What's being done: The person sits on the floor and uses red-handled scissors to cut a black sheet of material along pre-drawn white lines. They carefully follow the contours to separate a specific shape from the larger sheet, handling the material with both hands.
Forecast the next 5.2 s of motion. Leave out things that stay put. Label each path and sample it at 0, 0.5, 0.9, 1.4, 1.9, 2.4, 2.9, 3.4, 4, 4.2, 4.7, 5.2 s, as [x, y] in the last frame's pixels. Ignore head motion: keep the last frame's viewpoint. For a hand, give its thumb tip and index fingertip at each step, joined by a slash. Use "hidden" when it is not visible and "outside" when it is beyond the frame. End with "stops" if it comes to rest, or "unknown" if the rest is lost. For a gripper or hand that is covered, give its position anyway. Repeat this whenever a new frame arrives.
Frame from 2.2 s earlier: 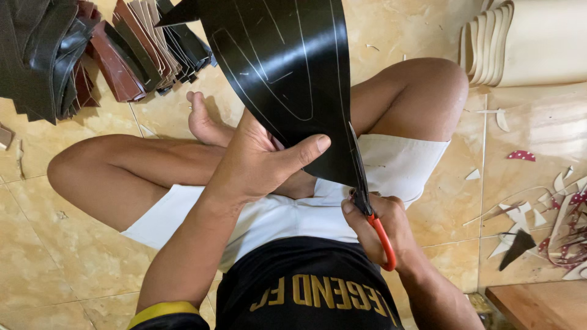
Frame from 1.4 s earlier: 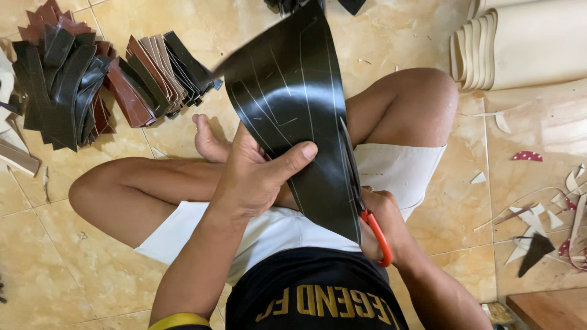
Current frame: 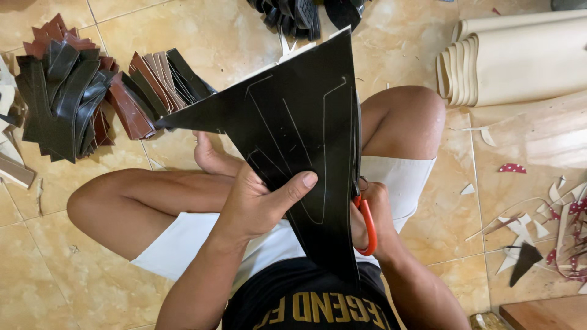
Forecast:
red-handled scissors: [358, 194] [371, 198] [387, 219] [341, 195] [333, 213] [335, 203] [331, 212] [333, 200] [334, 197] [331, 197] [333, 221] [338, 246]
black leather piece with forked outline: [303, 147] [287, 172] [280, 194] [349, 86] [311, 94] [321, 109] [296, 104] [293, 98] [297, 118] [293, 121] [287, 183] [284, 235]
left hand: [311, 176]/[316, 155] [283, 206]/[287, 191] [258, 222]/[273, 192] [311, 170]/[249, 126] [301, 157]/[290, 115] [301, 172]/[287, 114] [289, 154]/[271, 93] [305, 170]/[282, 107] [305, 166]/[289, 112] [288, 150]/[276, 112] [253, 206]/[260, 172] [286, 231]/[312, 167]
right hand: [336, 191]/[339, 201] [353, 209]/[352, 200] [378, 234]/[387, 224] [324, 200]/[323, 215] [313, 218]/[315, 228] [312, 211]/[319, 201] [313, 213]/[324, 229] [319, 207]/[326, 208] [311, 217]/[319, 196] [312, 213]/[318, 204] [335, 235]/[329, 245] [344, 268]/[351, 277]

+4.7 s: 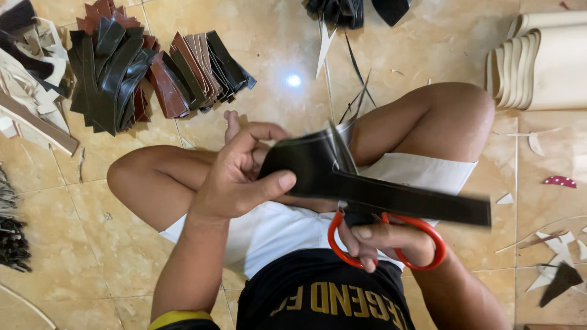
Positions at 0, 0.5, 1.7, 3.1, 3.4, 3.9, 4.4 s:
red-handled scissors: [360, 215] [361, 240] [384, 258] [398, 273] [400, 238] [473, 241] [520, 240]
black leather piece with forked outline: [316, 170] [308, 223] [332, 194] [344, 219] [367, 220] [407, 243] [428, 234]
left hand: [279, 190]/[289, 156] [310, 219]/[345, 156] [318, 171]/[300, 101] [326, 174]/[337, 109] [321, 211]/[362, 165] [403, 169]/[416, 104] [390, 202]/[381, 161]
right hand: [361, 230]/[352, 239] [366, 264]/[372, 274] [348, 233]/[346, 231] [350, 226]/[346, 209] [386, 250]/[381, 226] [441, 250]/[428, 242] [501, 237]/[478, 233]

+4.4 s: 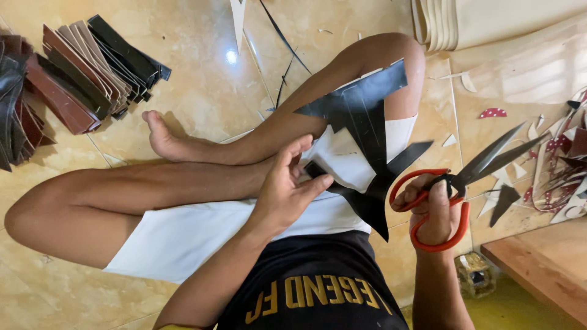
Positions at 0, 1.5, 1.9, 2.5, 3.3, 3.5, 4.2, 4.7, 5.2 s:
red-handled scissors: [454, 184] [294, 194] [298, 192] [312, 187] [319, 212] [318, 205] [321, 195] [300, 186] [285, 183]
left hand: [330, 178]/[312, 137] [237, 164]/[192, 111] [232, 163]/[182, 115] [264, 186]/[224, 130] [215, 152]/[180, 108] [222, 152]/[190, 117] [251, 178]/[227, 139] [130, 153]/[74, 105] [178, 159]/[131, 112]
right hand: [437, 185]/[418, 186] [274, 211]/[284, 191] [277, 205]/[290, 202] [287, 192]/[293, 180] [280, 204]/[291, 217] [286, 199]/[301, 211] [297, 196]/[303, 195] [286, 201]/[295, 203] [272, 198]/[282, 198]

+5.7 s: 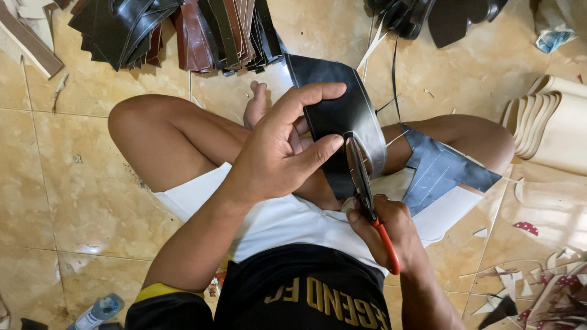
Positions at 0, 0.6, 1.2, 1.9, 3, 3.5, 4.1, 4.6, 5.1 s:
red-handled scissors: [369, 206] [378, 208] [391, 209] [488, 218] [413, 223] [422, 205] [394, 206] [397, 203] [389, 208]
black leather piece with forked outline: hidden hidden [89, 7] [188, 5] stops
small black leather piece with strip outline: [438, 171] [438, 171] [438, 171] [438, 171] [417, 116] [412, 132] [418, 95] [423, 99] [420, 113]
left hand: [340, 146]/[342, 93] [329, 156]/[340, 107] [150, 27]/[129, 9] [392, 128]/[401, 123] [432, 145]/[443, 121] [443, 174]/[456, 146] [409, 147]/[431, 111] [414, 158]/[439, 103] [416, 147]/[425, 93]
right hand: [353, 214]/[358, 218] [369, 207]/[387, 222] [377, 209]/[386, 208] [467, 207]/[481, 217] [397, 224]/[393, 211] [409, 198]/[406, 202] [379, 217]/[377, 206] [377, 207]/[379, 197] [376, 204]/[374, 221]

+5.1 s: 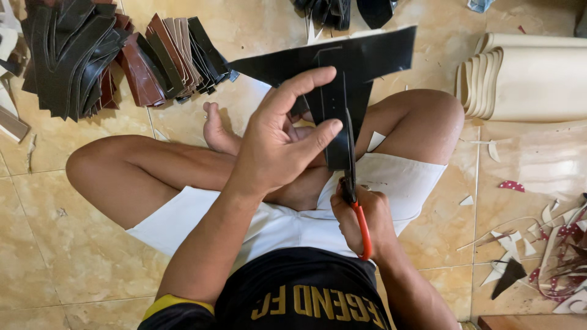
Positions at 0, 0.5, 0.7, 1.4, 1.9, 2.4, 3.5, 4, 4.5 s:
red-handled scissors: [351, 191] [361, 183] [358, 187] [365, 192] [354, 181] [344, 189] [358, 178] [359, 183] [409, 190]
small black leather piece with strip outline: [335, 96] [344, 122] [343, 127] [320, 159] [336, 116] [317, 90] [345, 130] [349, 145] [118, 86]
left hand: [336, 128]/[329, 77] [348, 144]/[346, 97] [347, 143]/[346, 102] [317, 179]/[340, 157] [332, 160]/[286, 116] [322, 139]/[324, 95] [343, 149]/[343, 93] [348, 159]/[351, 105] [126, 95]/[89, 61]
right hand: [337, 190]/[341, 207] [342, 188]/[345, 200] [340, 190]/[349, 197] [356, 212]/[360, 205] [342, 187]/[330, 204] [331, 201]/[335, 198] [337, 183]/[341, 180] [339, 179]/[345, 196] [393, 186]/[386, 198]

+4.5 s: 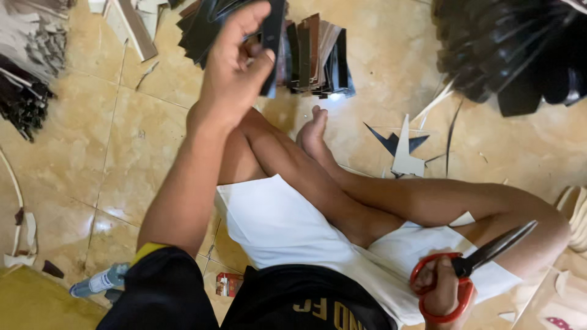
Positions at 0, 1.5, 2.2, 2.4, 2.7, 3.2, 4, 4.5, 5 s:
red-handled scissors: [461, 266] [485, 259] outside outside outside outside outside outside [418, 324]
large black leather sheet with traced patterns: hidden hidden outside outside outside outside [517, 180] [498, 197] [494, 233]
right hand: [446, 254]/[432, 261] [472, 253]/[454, 255] outside outside outside outside outside outside [408, 325]/[401, 309]

